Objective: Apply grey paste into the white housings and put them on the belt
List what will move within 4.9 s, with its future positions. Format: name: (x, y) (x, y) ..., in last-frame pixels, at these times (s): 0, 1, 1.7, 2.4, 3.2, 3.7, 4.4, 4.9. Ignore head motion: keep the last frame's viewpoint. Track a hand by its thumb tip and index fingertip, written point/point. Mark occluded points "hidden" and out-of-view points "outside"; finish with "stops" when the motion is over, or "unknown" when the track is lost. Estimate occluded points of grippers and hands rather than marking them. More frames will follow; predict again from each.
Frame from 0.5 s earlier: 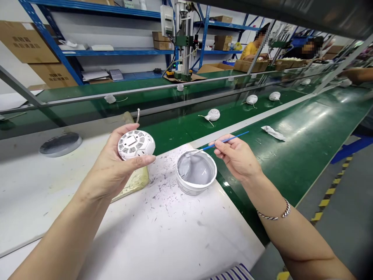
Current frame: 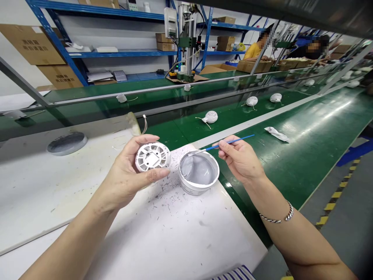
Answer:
blue paintbrush: (219, 145) (233, 196) (253, 190) (223, 220) (214, 213) (217, 212) (241, 154) (235, 154)
round white housing: (153, 158) (165, 184) (167, 208) (179, 197) (171, 190) (175, 195) hidden hidden
round white housing: (211, 117) (211, 117) (211, 117) (211, 117) (211, 117) (211, 117) (211, 117) (182, 117)
left hand: (168, 171)/(156, 141) (161, 156)/(175, 166) (162, 163)/(190, 191) (196, 202)/(188, 170) (181, 195)/(176, 177) (180, 195)/(180, 178) unknown
right hand: (218, 141)/(221, 145) (207, 190)/(208, 197) (221, 185)/(220, 186) (211, 205)/(191, 203) (204, 201)/(183, 194) (206, 202)/(187, 198) (216, 154)/(208, 148) (214, 155)/(211, 155)

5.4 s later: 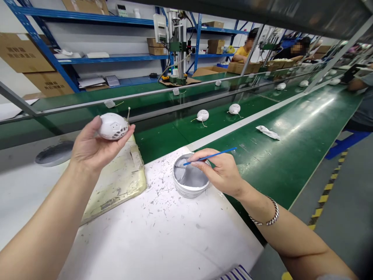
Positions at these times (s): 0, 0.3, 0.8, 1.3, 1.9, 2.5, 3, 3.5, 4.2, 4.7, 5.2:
blue paintbrush: (207, 157) (206, 152) (206, 146) (210, 146) (197, 153) (210, 171) (241, 197) (199, 204) (222, 198) (207, 204) (204, 208)
round white housing: (113, 126) (123, 145) (134, 159) (151, 172) (156, 185) (156, 186) (152, 188) (169, 228) (169, 194) (172, 195) (169, 196)
left hand: (110, 116)/(113, 117) (138, 148)/(124, 127) (153, 169)/(138, 142) (157, 163)/(158, 155) (154, 161)/(165, 165) (154, 161)/(165, 167) (152, 162)/(163, 168) unknown
right hand: (195, 161)/(190, 164) (193, 159)/(193, 159) (205, 140)/(207, 144) (211, 140)/(213, 143) (204, 145)/(207, 150) (197, 175)/(201, 175) (209, 198)/(208, 204) (179, 209)/(175, 207) (193, 185)/(187, 184) (196, 203)/(184, 205) (197, 211)/(179, 205)

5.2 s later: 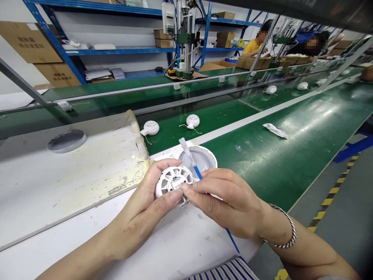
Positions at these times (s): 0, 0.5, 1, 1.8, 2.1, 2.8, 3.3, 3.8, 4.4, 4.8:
blue paintbrush: (210, 196) (240, 176) (235, 144) (216, 146) (213, 143) (215, 138) (216, 139) (216, 137) (196, 143) (203, 155)
round white housing: (174, 185) (101, 149) hidden hidden hidden hidden hidden hidden hidden hidden
round white housing: (150, 128) (150, 128) (150, 128) (129, 110) (116, 130) (141, 147) (150, 158) (152, 170) (160, 185) (157, 183)
left hand: (179, 183)/(179, 165) (114, 152)/(105, 140) (119, 121)/(103, 119) (125, 106)/(125, 109) (103, 120)/(118, 122) (154, 156)/(144, 134) (155, 158)/(153, 141) (148, 147)/(160, 153) (161, 156)/(174, 166) (157, 153)/(170, 163)
right hand: (204, 198)/(185, 191) (223, 163)/(213, 154) (216, 146)/(214, 143) (205, 149)/(206, 150) (210, 137)/(210, 141) (217, 131)/(218, 136) (218, 128)/(220, 137) (217, 130)/(221, 134) (203, 132)/(209, 137) (201, 154)/(205, 153)

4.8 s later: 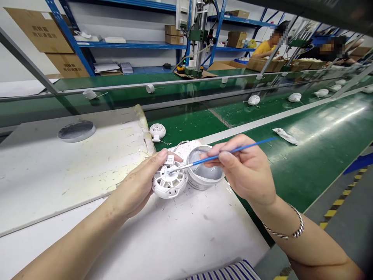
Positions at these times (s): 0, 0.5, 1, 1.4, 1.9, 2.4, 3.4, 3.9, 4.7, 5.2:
blue paintbrush: (221, 155) (261, 189) (223, 153) (222, 156) (268, 169) (214, 169) (216, 188) (243, 150) (243, 147) (240, 139)
round white housing: (170, 179) (169, 178) (171, 185) (171, 184) (168, 182) (176, 209) (177, 182) hidden hidden hidden
round white housing: (157, 131) (157, 131) (157, 131) (157, 131) (157, 131) (157, 131) (157, 131) (157, 131) (149, 116) (136, 128)
left hand: (171, 149)/(181, 160) (168, 149)/(181, 161) (174, 152)/(186, 166) (173, 152)/(186, 166) (172, 152)/(183, 164) (178, 171)/(195, 186) (181, 181)/(180, 157) unknown
right hand: (219, 154)/(224, 153) (225, 187)/(226, 191) (230, 141)/(232, 150) (228, 146)/(231, 155) (233, 170)/(241, 171) (203, 179)/(194, 192) (205, 194)/(186, 186) (229, 144)/(221, 133) (232, 148)/(224, 149) (237, 135)/(231, 137)

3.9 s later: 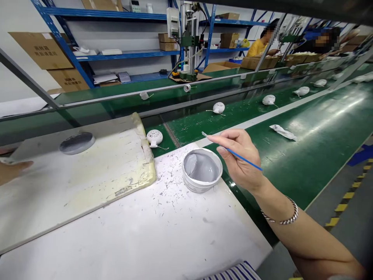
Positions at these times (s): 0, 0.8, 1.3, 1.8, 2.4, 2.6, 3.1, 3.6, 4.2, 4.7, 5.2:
blue paintbrush: (232, 152) (234, 149) (231, 140) (231, 138) (224, 145) (221, 142) (221, 142) (210, 153) (240, 150) (200, 185) (204, 194)
round white housing: (154, 138) (145, 123) (132, 137) (140, 145) (154, 159) (157, 162) (152, 167) (163, 174) (167, 177) (174, 186) (176, 189)
right hand: (219, 147)/(209, 137) (223, 150)/(216, 152) (227, 137)/(223, 140) (231, 133)/(227, 137) (224, 138)/(222, 143) (226, 133)/(226, 141) (224, 135)/(226, 139) (215, 144)/(217, 149) (240, 147)/(238, 148) (199, 189)/(184, 191) (205, 194)/(187, 199)

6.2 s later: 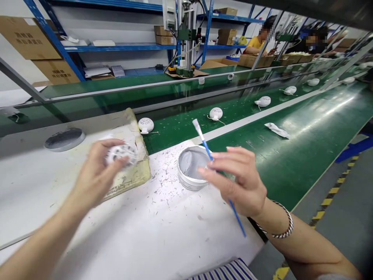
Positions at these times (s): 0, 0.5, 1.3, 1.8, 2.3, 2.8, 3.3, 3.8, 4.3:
blue paintbrush: (219, 176) (248, 139) (230, 142) (216, 140) (219, 138) (216, 141) (225, 188) (262, 182) (210, 193)
round white housing: (146, 125) (146, 125) (118, 111) (127, 136) (154, 158) (155, 172) (160, 176) (160, 182) (176, 214)
left hand: (129, 156)/(121, 145) (113, 118)/(105, 117) (110, 106)/(116, 107) (132, 135)/(130, 123) (167, 173)/(157, 141) (156, 152)/(161, 157) (161, 152)/(169, 159) (157, 154)/(171, 162) (173, 187)/(192, 189)
right hand: (209, 172)/(197, 171) (233, 138)/(230, 130) (221, 144)/(215, 145) (224, 131)/(223, 138) (226, 131)/(225, 135) (224, 132)/(222, 138) (211, 188)/(203, 190) (253, 183)/(252, 181) (194, 201)/(187, 204)

